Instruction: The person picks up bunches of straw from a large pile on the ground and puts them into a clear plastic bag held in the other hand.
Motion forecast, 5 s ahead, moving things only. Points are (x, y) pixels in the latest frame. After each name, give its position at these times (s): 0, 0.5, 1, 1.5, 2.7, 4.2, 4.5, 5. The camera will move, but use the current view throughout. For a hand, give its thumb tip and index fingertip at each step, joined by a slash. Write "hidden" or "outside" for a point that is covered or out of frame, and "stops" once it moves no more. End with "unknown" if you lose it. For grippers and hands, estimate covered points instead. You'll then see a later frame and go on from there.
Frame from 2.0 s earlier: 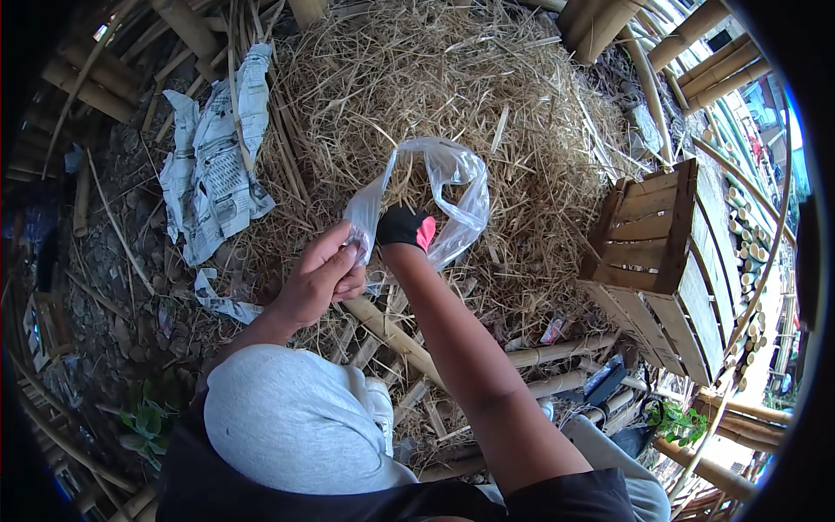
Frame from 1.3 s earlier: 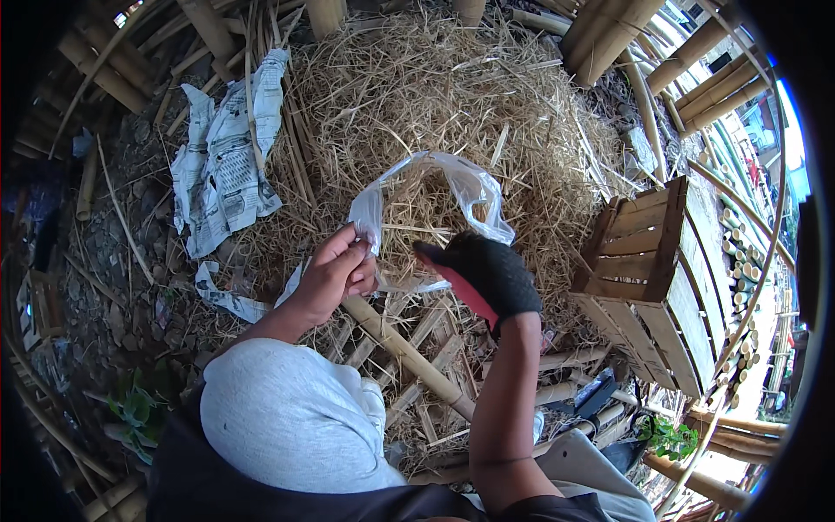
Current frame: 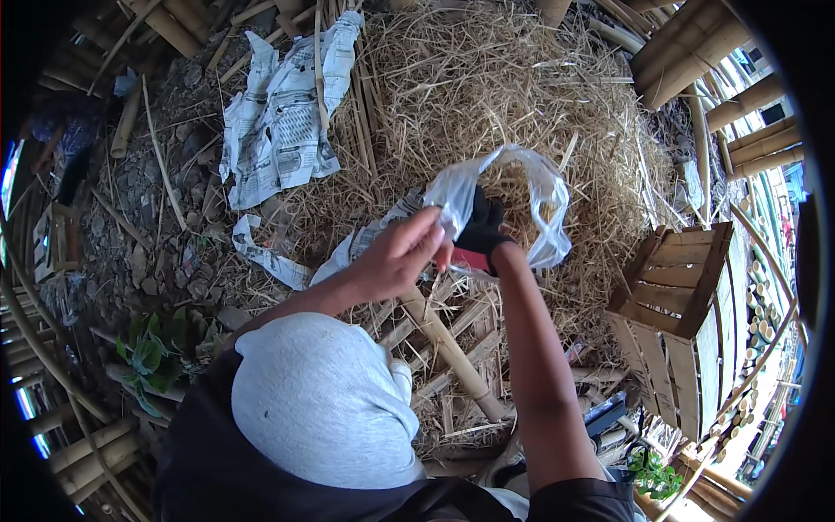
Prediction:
clear plastic bag: (502, 206) (502, 214) (505, 217) (509, 221) (522, 224) (521, 220) (527, 226) (525, 196)
bunch of straw: hidden hidden hidden (601, 281) (678, 266) hidden hidden hidden
left hand: (441, 230)/(443, 233) (428, 194)/(443, 192) (420, 193)/(431, 192) (415, 202)/(427, 201) (442, 205)/(450, 208) (435, 236)/(470, 216) (441, 221)/(472, 227) (411, 196)/(459, 192)
right hand: (443, 226)/(452, 198) (513, 310)/(498, 299) (480, 266)/(494, 268) (593, 278)/(593, 284) (700, 262)/(708, 252) (575, 190)/(562, 178) (541, 124)/(539, 135) (478, 219)/(473, 196)

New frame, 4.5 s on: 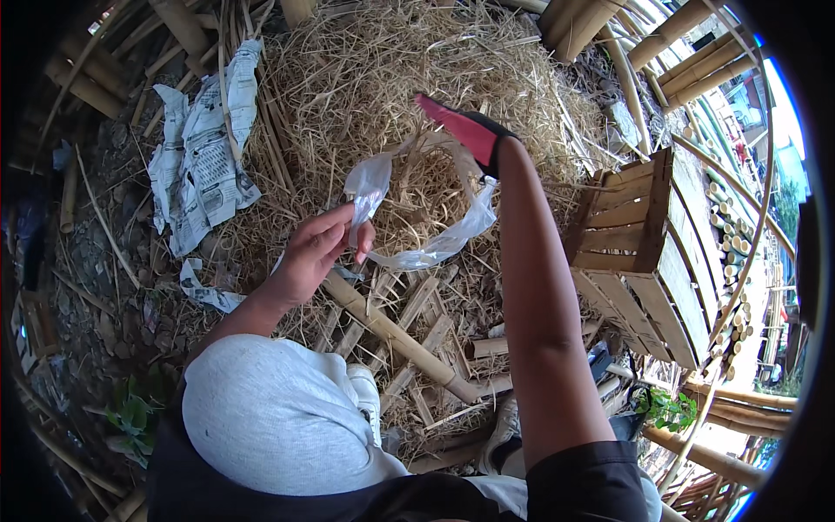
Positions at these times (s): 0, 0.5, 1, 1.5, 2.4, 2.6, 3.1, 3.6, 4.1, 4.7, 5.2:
clear plastic bag: (420, 202) (405, 173) (416, 165) (423, 190) (419, 198) stops
long bamboo strip: hidden (529, 188) (529, 188) (529, 189) (557, 142) (567, 124) (438, 118) (420, 109) (411, 60) (432, 178) (404, 206)
left hand: (332, 221)/(373, 218) (298, 205)/(348, 188) (326, 217)/(361, 179) (315, 229)/(358, 206) (352, 225)/(363, 217) (338, 209)/(341, 201) (335, 164)/(258, 78) (278, 152)/(293, 133) (345, 200)/(359, 196) (368, 228)/(377, 211) (337, 202)/(331, 196)
right hand: (431, 100)/(437, 112) (388, 209)/(375, 189) (358, 216)/(365, 178) (538, 205)/(550, 208) (760, 178)/(763, 159) (652, 162)/(642, 148) (615, 186)/(624, 189) (564, 188)/(565, 157) (386, 155)/(392, 144) (480, 94)/(468, 131) (441, 182)/(437, 169)

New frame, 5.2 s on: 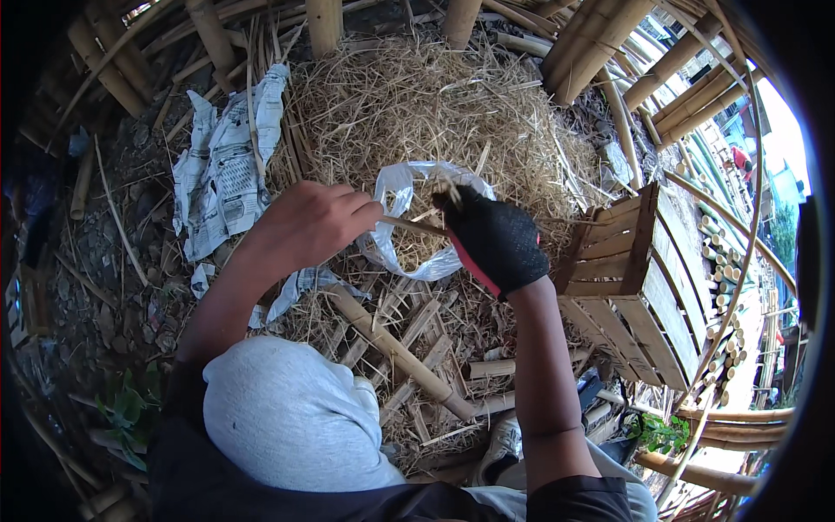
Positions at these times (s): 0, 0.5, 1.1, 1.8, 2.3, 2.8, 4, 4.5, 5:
long bamboo strip: (420, 226) (409, 235) (425, 216) (410, 166) (441, 238) (450, 240) (488, 254) (427, 198) hidden
left hand: (365, 216)/(361, 211) (379, 232)/(382, 227) (396, 216)/(380, 219) (386, 240)/(398, 167) (406, 270)/(426, 278) (391, 258)/(409, 248) (408, 231)/(380, 184) (380, 204)/(382, 205) (385, 237)/(394, 240)
right hand: (452, 207)/(448, 197) (406, 260)/(431, 246) (432, 238)/(434, 225) (390, 173)/(389, 155) (537, 157)/(503, 171) (548, 173)/(508, 186) (517, 205)/(503, 191) (420, 196)/(429, 182) (372, 240)/(374, 237)

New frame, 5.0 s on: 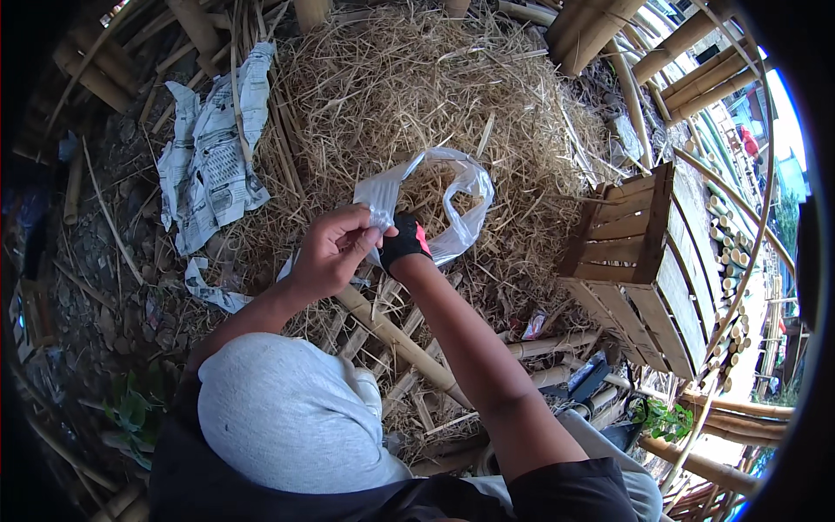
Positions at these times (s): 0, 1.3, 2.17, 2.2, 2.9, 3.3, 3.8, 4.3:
clear plastic bag: (431, 205) (437, 203) (442, 196) (442, 196) (420, 209) (428, 203) (434, 225) (416, 227)
short pale bamboo strip: (485, 133) (535, 108) (415, 235) (418, 235) (458, 161) hidden hidden hidden
left hand: (379, 227)/(389, 229) (359, 234)/(369, 236) (419, 245)/(437, 225) (418, 242)/(439, 221) (387, 197)/(396, 191) (399, 223)/(413, 204) (432, 304)/(449, 286) (428, 309)/(421, 304)
right hand: (367, 225)/(370, 220) (537, 153)/(524, 152) (438, 256)/(444, 232) (439, 247)/(449, 223) (452, 168)/(457, 157) (398, 199)/(401, 196) (436, 119)/(433, 106) (391, 138)/(392, 124)

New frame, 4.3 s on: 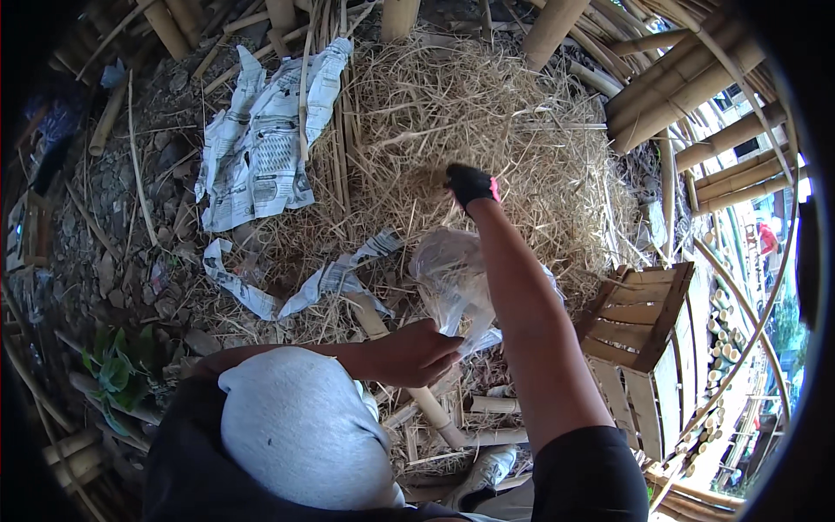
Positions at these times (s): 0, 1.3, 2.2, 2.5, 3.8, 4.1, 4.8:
clear plastic bag: (463, 281) (493, 279) (503, 282) (506, 276) (508, 277) (494, 278) (502, 262)
bunch of straw: (433, 180) (595, 332) (547, 310) (630, 307) (471, 240) hidden hidden
left hand: (455, 359)/(448, 352) (428, 268)/(448, 264) (442, 270)/(456, 265) (449, 257)/(464, 252) (455, 273)/(444, 297) (429, 239)/(428, 267) (444, 214)/(458, 231)
right hand: (447, 177)/(451, 162) (622, 337)/(625, 332) (533, 313)/(552, 311) (612, 322)/(616, 321) (435, 266)/(441, 257) (568, 329)/(547, 295) (583, 256)/(582, 252)

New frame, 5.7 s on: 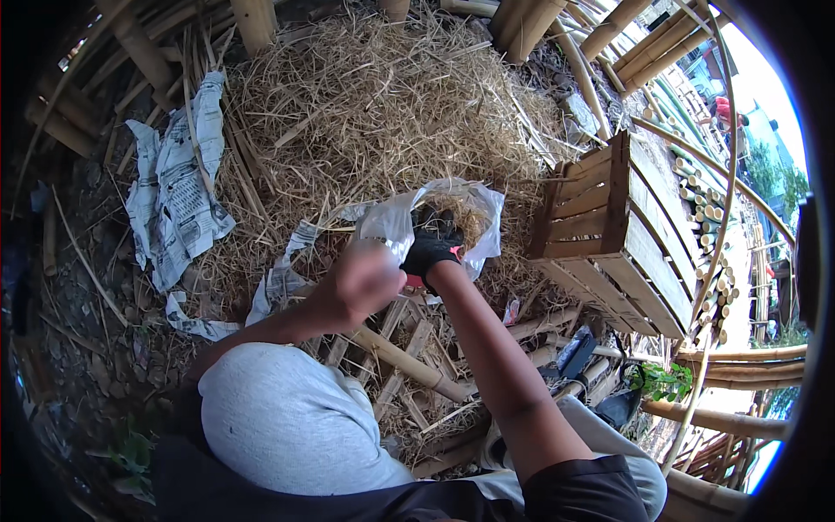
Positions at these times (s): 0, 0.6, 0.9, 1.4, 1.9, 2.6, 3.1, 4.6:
clear plastic bag: (433, 228) (417, 245) (419, 239) (409, 230) (406, 225) (424, 200) (330, 204) (349, 205)
left hand: (400, 270)/(395, 285) (424, 319)/(409, 324) (420, 321)/(404, 328) (420, 315)/(405, 321) (430, 301)/(412, 312) (362, 160)/(404, 155) (203, 204)/(263, 146) (376, 205)/(378, 193)
right hand: (377, 256)/(399, 224) (356, 269)/(369, 236) (357, 265)/(369, 232) (350, 256)/(360, 227) (355, 255)/(363, 229) (394, 205)/(388, 192) (568, 192)/(519, 171) (566, 163)/(569, 164)

